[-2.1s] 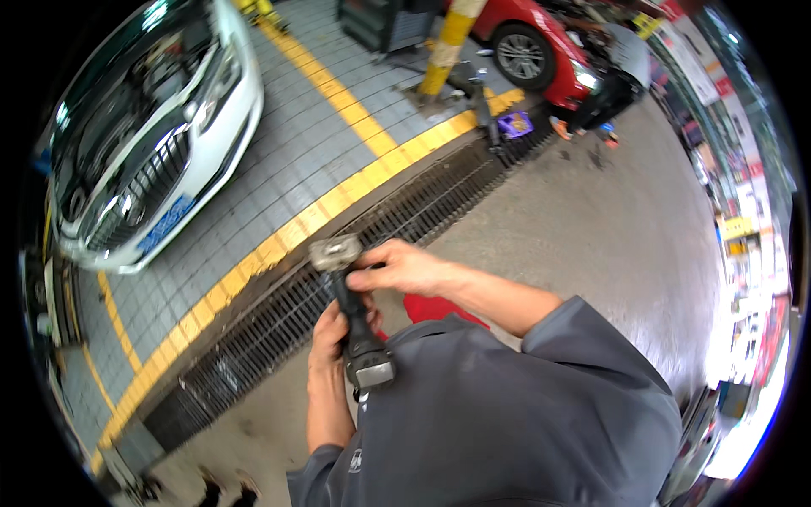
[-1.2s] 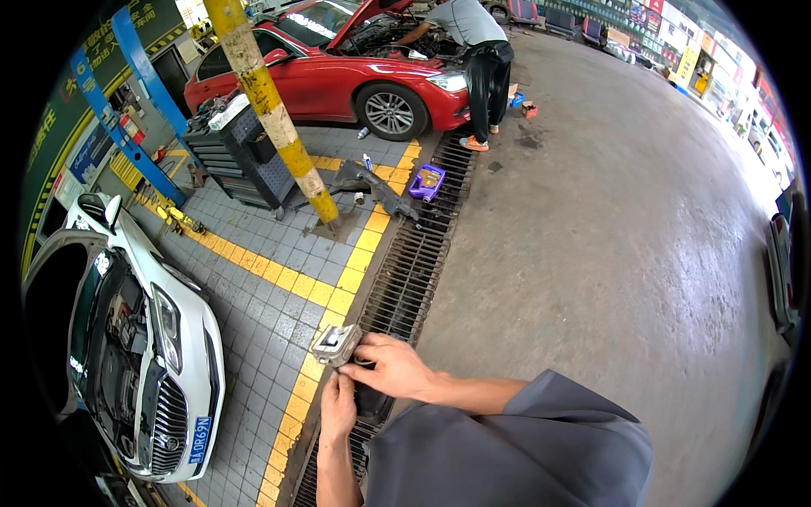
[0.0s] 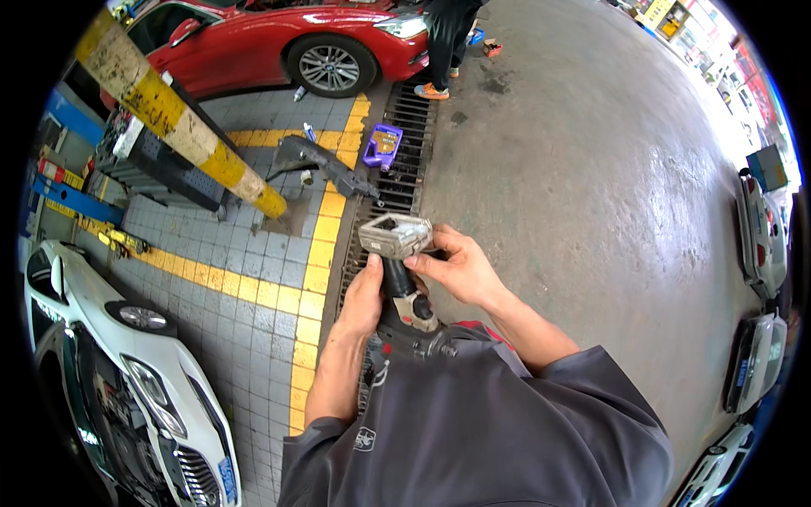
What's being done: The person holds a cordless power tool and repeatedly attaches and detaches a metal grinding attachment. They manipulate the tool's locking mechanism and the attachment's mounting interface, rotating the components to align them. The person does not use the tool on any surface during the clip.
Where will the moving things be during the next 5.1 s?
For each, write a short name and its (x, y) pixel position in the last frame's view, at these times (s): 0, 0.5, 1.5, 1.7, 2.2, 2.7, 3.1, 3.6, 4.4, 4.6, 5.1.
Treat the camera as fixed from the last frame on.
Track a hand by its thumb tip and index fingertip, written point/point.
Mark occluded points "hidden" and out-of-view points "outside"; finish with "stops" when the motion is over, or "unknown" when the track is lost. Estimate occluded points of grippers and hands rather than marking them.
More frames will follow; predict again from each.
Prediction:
cordless impact wrench: (403, 289) (410, 241) (505, 93) (498, 76) (446, 40) (418, 35) (408, 29) (419, 20) (420, 32) (425, 38) (434, 48)
roll of black electrical tape: (436, 255) (481, 169) (523, 83) (515, 69) (459, 32) hidden hidden hidden hidden hidden hidden
left hand: (369, 251)/(413, 265) (383, 203)/(420, 227) (514, 96)/(505, 99) (504, 78)/(498, 80) (452, 41)/(444, 45) (421, 38)/(417, 42) (416, 35)/(413, 40) (426, 22)/(423, 27) (427, 37)/(423, 42) (428, 39)/(425, 44) (439, 47)/(433, 57)
right hand: (409, 261)/(410, 251) (417, 213)/(404, 190) (515, 80)/(511, 78) (507, 68)/(504, 66) (451, 32)/(449, 33) (422, 24)/(419, 26) (417, 17)/(415, 21) (426, 15)/(424, 20) (427, 23)/(423, 27) (430, 29)/(423, 32) (436, 38)/(431, 42)

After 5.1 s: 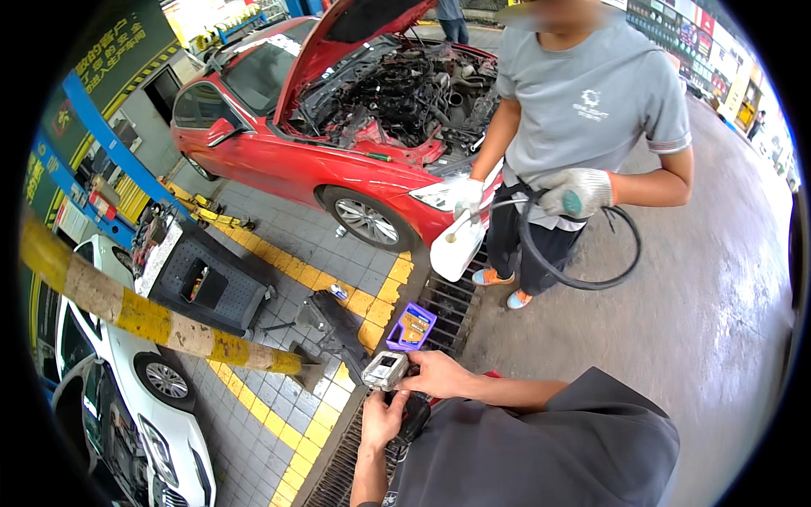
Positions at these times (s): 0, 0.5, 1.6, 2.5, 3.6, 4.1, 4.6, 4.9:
cordless impact wrench: (397, 393) (424, 458) outside outside outside outside outside outside
roll of black electrical tape: hidden hidden (391, 497) (387, 501) outside outside (379, 506) outside
left hand: (406, 390)/(399, 393) (435, 455)/(429, 452) outside/(389, 499) outside outside/(373, 499) (372, 503)/(368, 494) outside/(376, 495) outside/(375, 502)
right hand: (399, 385)/(402, 372) (431, 453)/(434, 434) outside/(401, 498) outside/(374, 505) (391, 502)/(385, 495) (388, 498)/(378, 496) (400, 492)/(390, 488) (400, 494)/(391, 490)

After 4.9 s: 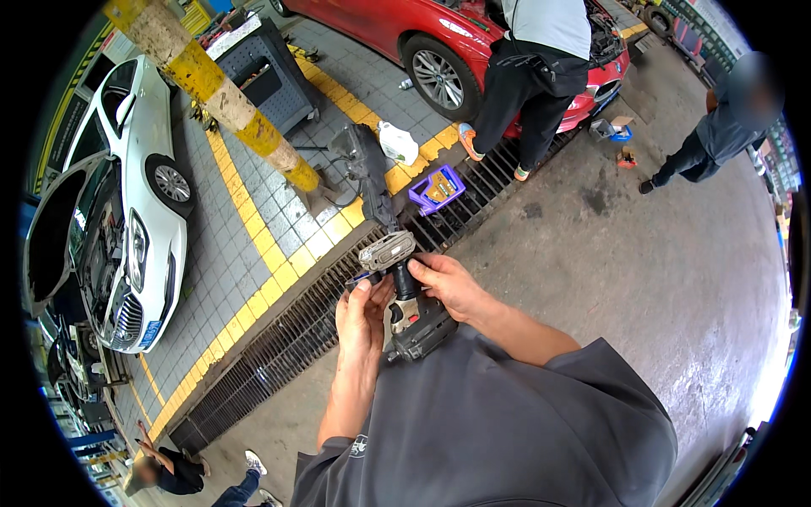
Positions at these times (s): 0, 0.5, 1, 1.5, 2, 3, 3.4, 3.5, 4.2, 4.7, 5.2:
cordless impact wrench: (405, 289) (397, 301) (404, 296) (392, 299) (395, 300) (391, 293) (390, 289) (383, 298) (393, 279) (390, 275) (393, 289)
roll of black electrical tape: (365, 279) (373, 284) (398, 275) (385, 272) (390, 267) hidden hidden hidden hidden (365, 257) (372, 254)
left hand: (362, 281)/(374, 270) (379, 286)/(375, 278) (389, 287)/(391, 283) (377, 278)/(391, 274) (376, 274)/(393, 272) (366, 268)/(402, 267) (362, 265)/(404, 265) (358, 267)/(400, 268) (377, 255)/(405, 264) (385, 254)/(386, 250) (391, 255)/(374, 241)
right hand: (411, 261)/(398, 263) (397, 266)/(392, 267) (410, 270)/(402, 267) (400, 268)/(390, 268) (396, 280)/(403, 249) (400, 261)/(417, 252) (400, 254)/(402, 258) (397, 257)/(393, 259) (406, 253)/(395, 240) (406, 244)/(408, 226) (367, 254)/(368, 236)

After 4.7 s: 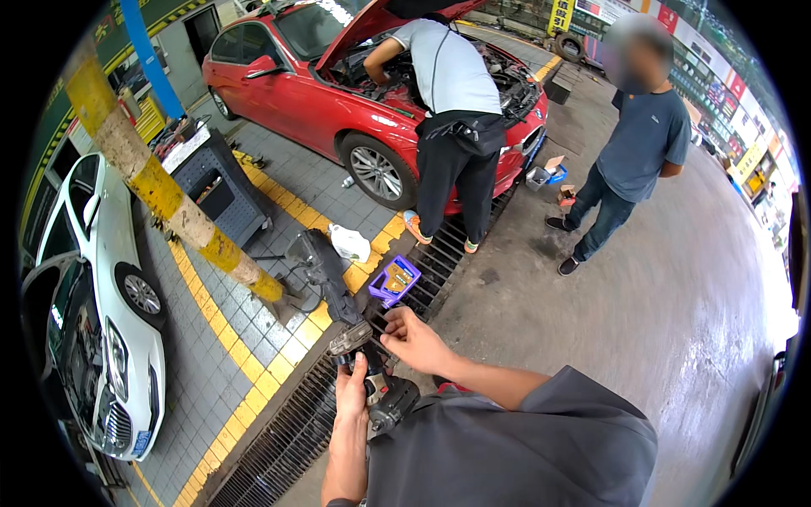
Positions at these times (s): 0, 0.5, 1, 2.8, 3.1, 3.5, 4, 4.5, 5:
cordless impact wrench: (371, 371) (377, 383) (365, 368) (354, 378) (359, 379) (361, 376) (351, 369) (342, 366) (342, 366)
roll of black electrical tape: (345, 360) (350, 356) (357, 351) hidden hidden hidden (329, 351) (346, 356) (371, 334)
left hand: (363, 354)/(362, 349) (368, 353)/(349, 343) (361, 356)/(336, 346) (327, 364)/(350, 346) (333, 361)/(357, 348) (342, 357)/(357, 348) (352, 355)/(324, 343) (342, 356)/(312, 341) (341, 350)/(322, 334)
right hand: (380, 342)/(378, 324) (346, 357)/(343, 340) (365, 360)/(359, 345) (357, 345)/(351, 339) (361, 345)/(352, 338) (358, 341)/(351, 332) (330, 363)/(328, 341) (347, 365)/(349, 351) (359, 340)/(372, 336)

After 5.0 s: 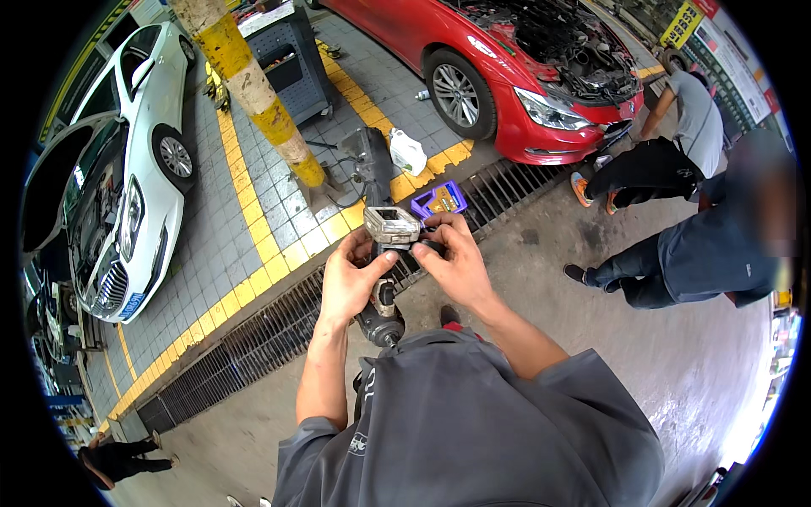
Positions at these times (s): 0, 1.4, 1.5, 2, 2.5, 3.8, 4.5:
cordless impact wrench: (385, 273) (382, 279) (384, 278) (390, 290) (413, 253) (414, 256) (435, 261)
roll of black electrical tape: (431, 248) (420, 234) (427, 227) hidden hidden hidden (475, 226)
left hand: (393, 254)/(374, 231) (357, 246)/(394, 246) (357, 246)/(394, 246) (344, 245)/(389, 243) (421, 267)/(393, 234) (432, 257)/(411, 232) (460, 274)/(449, 257)
right hand: (416, 250)/(430, 250) (405, 247)/(397, 226) (408, 248)/(396, 214) (407, 269)/(403, 208) (413, 251)/(433, 198) (434, 249)/(439, 250) (455, 232)/(462, 231)

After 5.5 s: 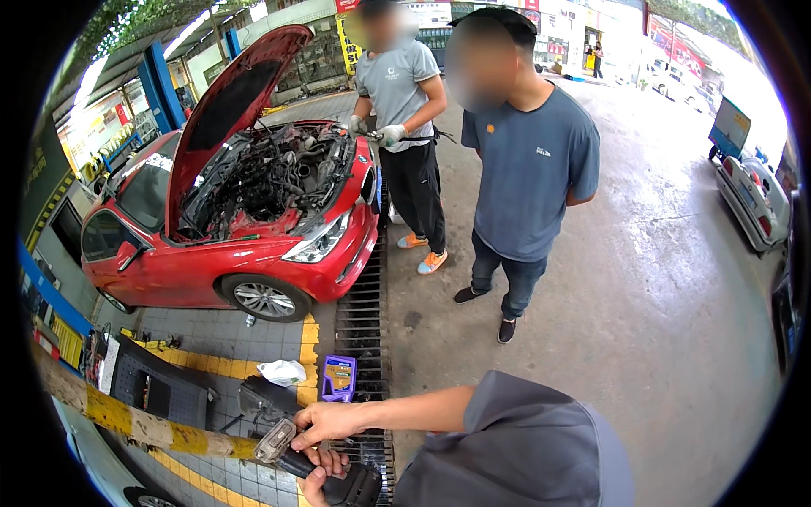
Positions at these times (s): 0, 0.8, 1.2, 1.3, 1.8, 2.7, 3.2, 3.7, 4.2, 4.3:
cordless impact wrench: (307, 465) (313, 473) (320, 477) (320, 475) (337, 467) (307, 450) (299, 450) (297, 455) (304, 457) (305, 457)
roll of black electrical tape: hidden hidden hidden hidden hidden (288, 454) (308, 438) (307, 433) hidden hidden
left hand: (319, 468)/(313, 459) (325, 477)/(324, 464) (328, 476)/(329, 462) (328, 476)/(329, 462) (340, 462)/(337, 443) (316, 444)/(295, 442) (308, 452)/(283, 453) (307, 449)/(283, 451) (317, 450)/(299, 443) (318, 450)/(303, 443)
right hand: (293, 446)/(304, 450) (294, 454)/(291, 458) (305, 464)/(292, 465) (307, 464)/(298, 467) (311, 443)/(297, 447) (304, 469)/(285, 448) (298, 447)/(309, 443) (293, 443)/(301, 432) (290, 437)/(309, 434) (291, 436)/(311, 433)

